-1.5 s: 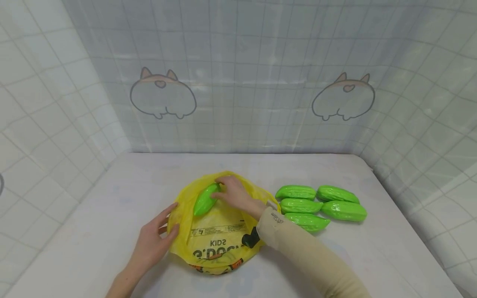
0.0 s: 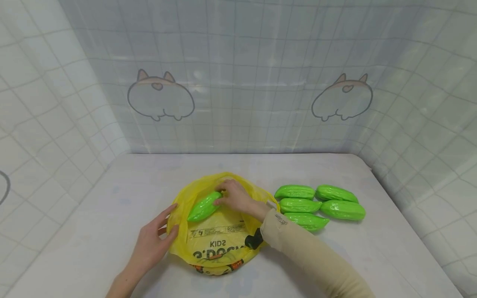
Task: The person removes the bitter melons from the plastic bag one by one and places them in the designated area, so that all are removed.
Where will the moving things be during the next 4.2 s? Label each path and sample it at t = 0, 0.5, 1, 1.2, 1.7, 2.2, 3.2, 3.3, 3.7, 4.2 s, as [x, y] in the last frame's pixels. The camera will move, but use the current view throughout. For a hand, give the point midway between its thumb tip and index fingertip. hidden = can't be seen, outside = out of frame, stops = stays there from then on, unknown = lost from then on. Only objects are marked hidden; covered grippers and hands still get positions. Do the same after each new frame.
green bitter melon: [205, 207] [207, 209] [209, 210] [211, 208] [221, 207] [235, 210] [278, 211] [281, 211] [299, 209] [319, 212]
right hand: [206, 198] [210, 201] [212, 202] [214, 202] [226, 202] [241, 206] [286, 212] [290, 212] [308, 211] [331, 215]

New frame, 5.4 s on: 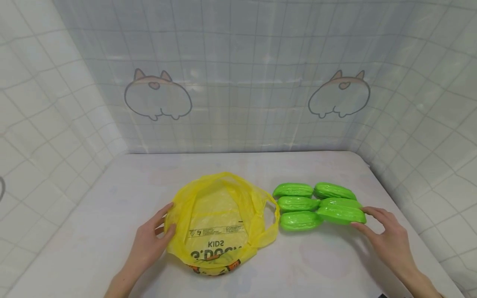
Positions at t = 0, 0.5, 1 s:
green bitter melon: [341, 214] [349, 217] [348, 223]

